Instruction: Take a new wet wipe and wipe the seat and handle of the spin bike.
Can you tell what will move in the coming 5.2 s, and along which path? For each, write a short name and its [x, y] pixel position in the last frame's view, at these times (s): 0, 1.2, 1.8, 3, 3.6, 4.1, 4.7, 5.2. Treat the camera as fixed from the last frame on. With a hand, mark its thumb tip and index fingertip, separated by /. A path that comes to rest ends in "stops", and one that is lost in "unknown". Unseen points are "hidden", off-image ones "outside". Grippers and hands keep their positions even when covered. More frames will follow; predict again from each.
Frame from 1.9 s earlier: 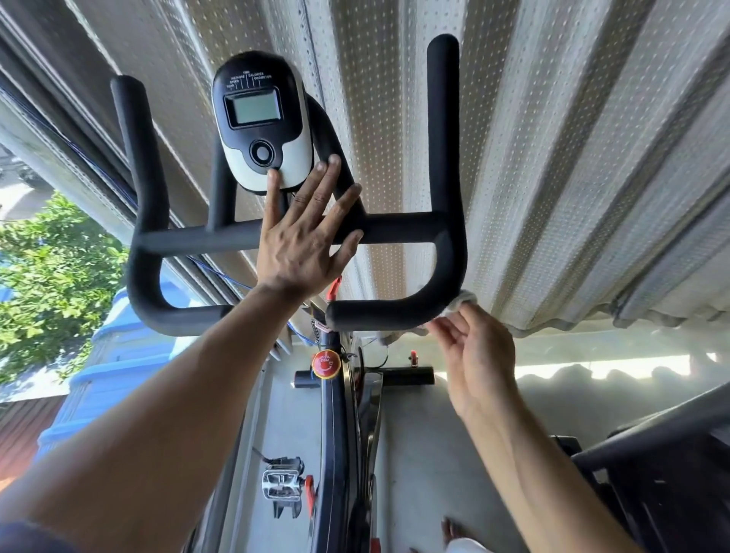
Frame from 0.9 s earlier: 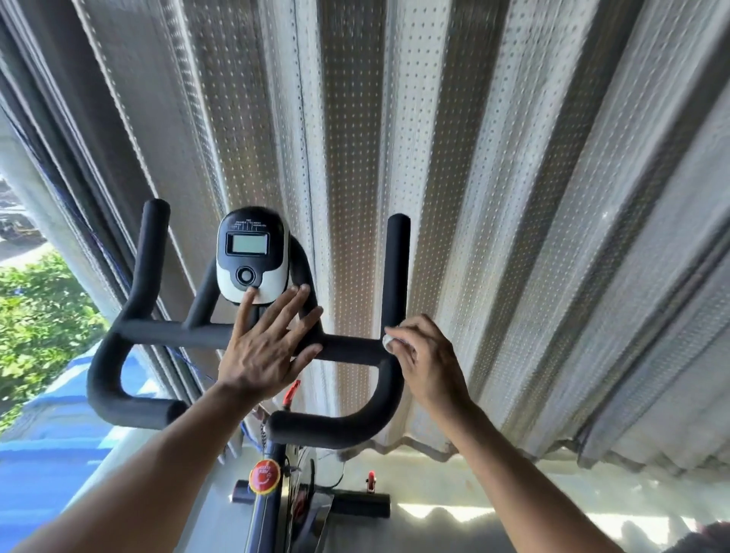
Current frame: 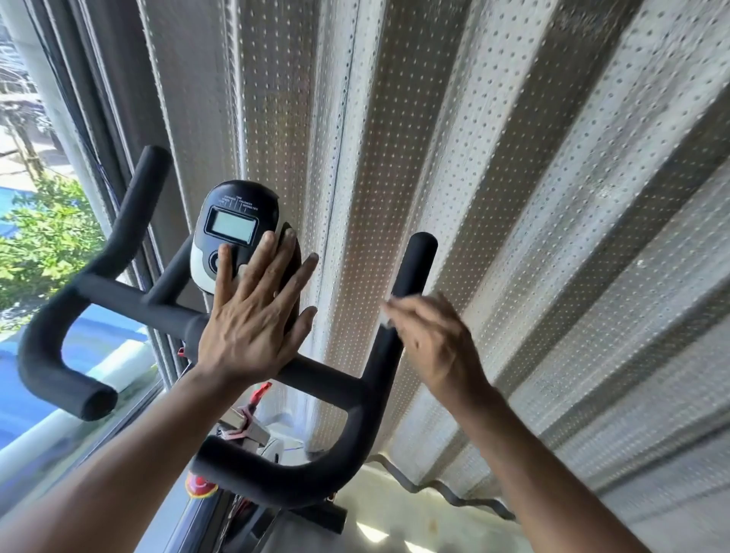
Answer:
white wet wipe: [387, 316] [415, 230] [395, 282] [406, 254] [397, 271] [397, 304] [396, 347] [347, 387]
left hand: [309, 304]/[306, 251] [298, 304]/[300, 270] [294, 305]/[298, 271] [289, 305]/[300, 276] [289, 302]/[286, 251] [289, 308]/[288, 258] [189, 326]/[177, 268] [190, 314]/[184, 266]
right hand: [399, 312]/[390, 294] [429, 228]/[423, 227] [403, 277]/[402, 285] [437, 268]/[407, 252] [442, 264]/[398, 268] [416, 317]/[400, 328] [405, 350]/[403, 338] [356, 380]/[352, 373]

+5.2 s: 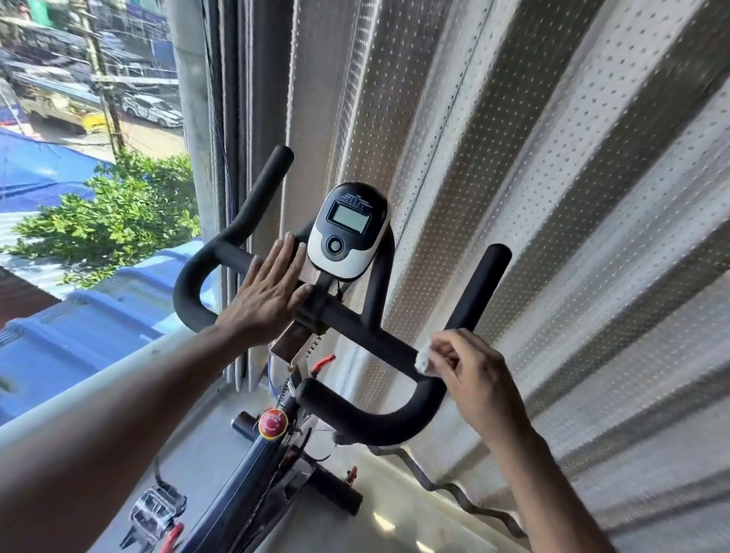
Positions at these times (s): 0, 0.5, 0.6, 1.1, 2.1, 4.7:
white wet wipe: [424, 360] [402, 366] [417, 380] [343, 349] [353, 316] [392, 322]
right hand: [433, 357]/[430, 350] [396, 362]/[387, 345] [422, 378]/[405, 353] [355, 354]/[345, 354] [371, 342]/[356, 342] [392, 347]/[408, 351]

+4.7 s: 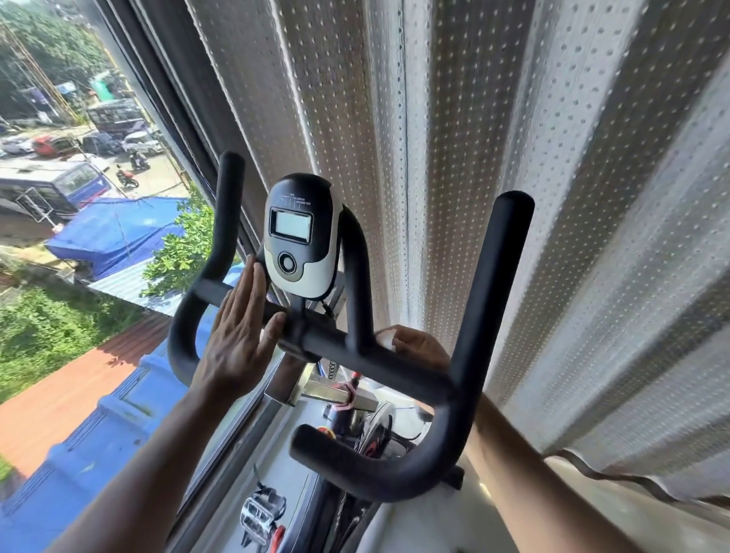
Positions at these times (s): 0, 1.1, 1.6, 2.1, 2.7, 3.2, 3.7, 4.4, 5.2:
white wet wipe: [384, 337] hidden [323, 368] [334, 342] [347, 310] [357, 225] [357, 306] [352, 255] [345, 193]
left hand: [278, 311]/[254, 262] [280, 312]/[258, 264] [278, 311]/[256, 265] [281, 313]/[262, 267] [271, 324]/[256, 270] [267, 324]/[251, 269] [264, 323]/[250, 269] [259, 321]/[246, 268] [224, 343]/[206, 297]
right hand: [394, 367]/[407, 376] [336, 342]/[327, 337] [341, 347]/[334, 337] [439, 381]/[437, 389] [361, 316]/[347, 305] [368, 235]/[353, 225] [364, 308]/[353, 305] [359, 221]/[327, 271] [345, 177]/[331, 164]

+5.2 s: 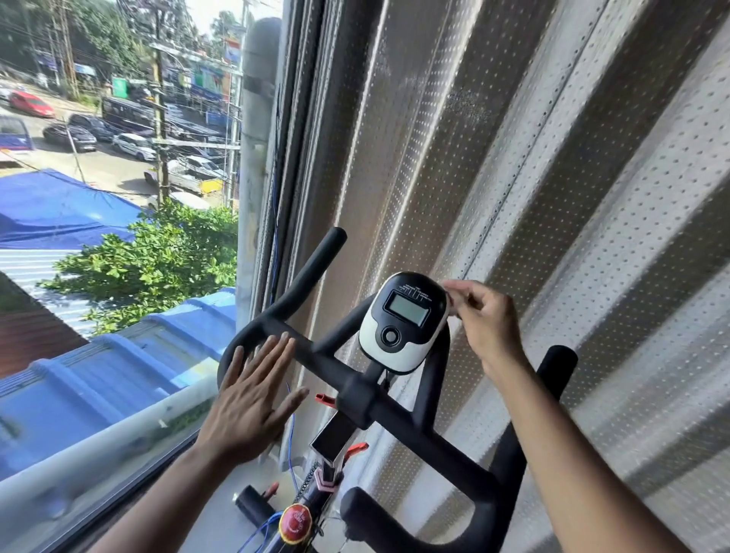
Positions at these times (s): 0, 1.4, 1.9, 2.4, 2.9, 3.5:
white wet wipe: [449, 301] [295, 351] [262, 340] [319, 351] [359, 301] [366, 295]
left hand: [302, 383]/[292, 336] [257, 399]/[239, 357] [257, 398]/[234, 357] [271, 386]/[244, 340] [289, 358]/[273, 306] [285, 362]/[271, 310]
right hand: [455, 291]/[447, 278] [305, 333]/[292, 339] [275, 323]/[264, 324] [319, 328]/[312, 336] [368, 295]/[361, 296] [371, 298]/[368, 296]

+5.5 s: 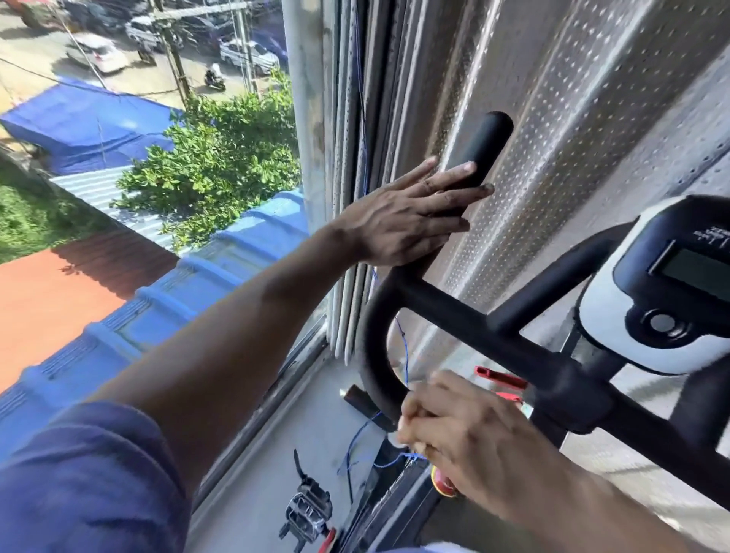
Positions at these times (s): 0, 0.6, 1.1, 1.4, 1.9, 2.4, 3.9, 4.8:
white wet wipe: [399, 438] [354, 301] [361, 316] [426, 441] [426, 439] [481, 444] [399, 312] [463, 453]
left hand: [442, 228]/[467, 206] [454, 216]/[470, 206] [451, 217]/[470, 208] [442, 225]/[473, 208] [433, 251]/[454, 216] [422, 295]/[420, 253] [453, 222]/[481, 178] [428, 258]/[449, 209]
right hand: [414, 434]/[401, 440] [377, 309]/[364, 317] [368, 325]/[355, 331] [430, 435]/[420, 440] [445, 438]/[427, 431] [484, 460]/[486, 431] [402, 285]/[373, 277] [455, 454]/[429, 440]

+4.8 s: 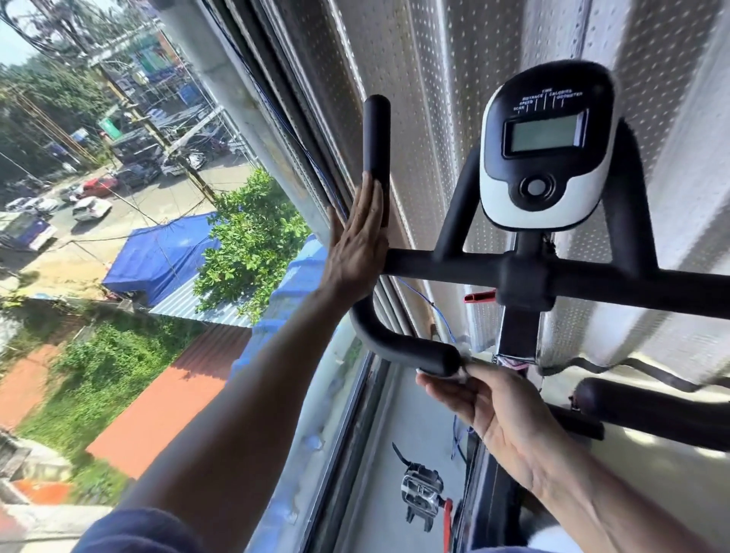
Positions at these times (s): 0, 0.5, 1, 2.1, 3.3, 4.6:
white wet wipe: [461, 367] [450, 361] [505, 328] [361, 216] hidden [394, 108]
left hand: [380, 230]/[376, 186] [376, 271]/[357, 235] [380, 292]/[362, 252] [380, 302]/[330, 272] [390, 294]/[353, 248] [399, 260]/[365, 226]
right hand: [454, 370]/[430, 368] [460, 362]/[441, 346] [529, 388]/[501, 370] [374, 213]/[372, 219] [354, 126]/[361, 140] [388, 129]/[373, 102]

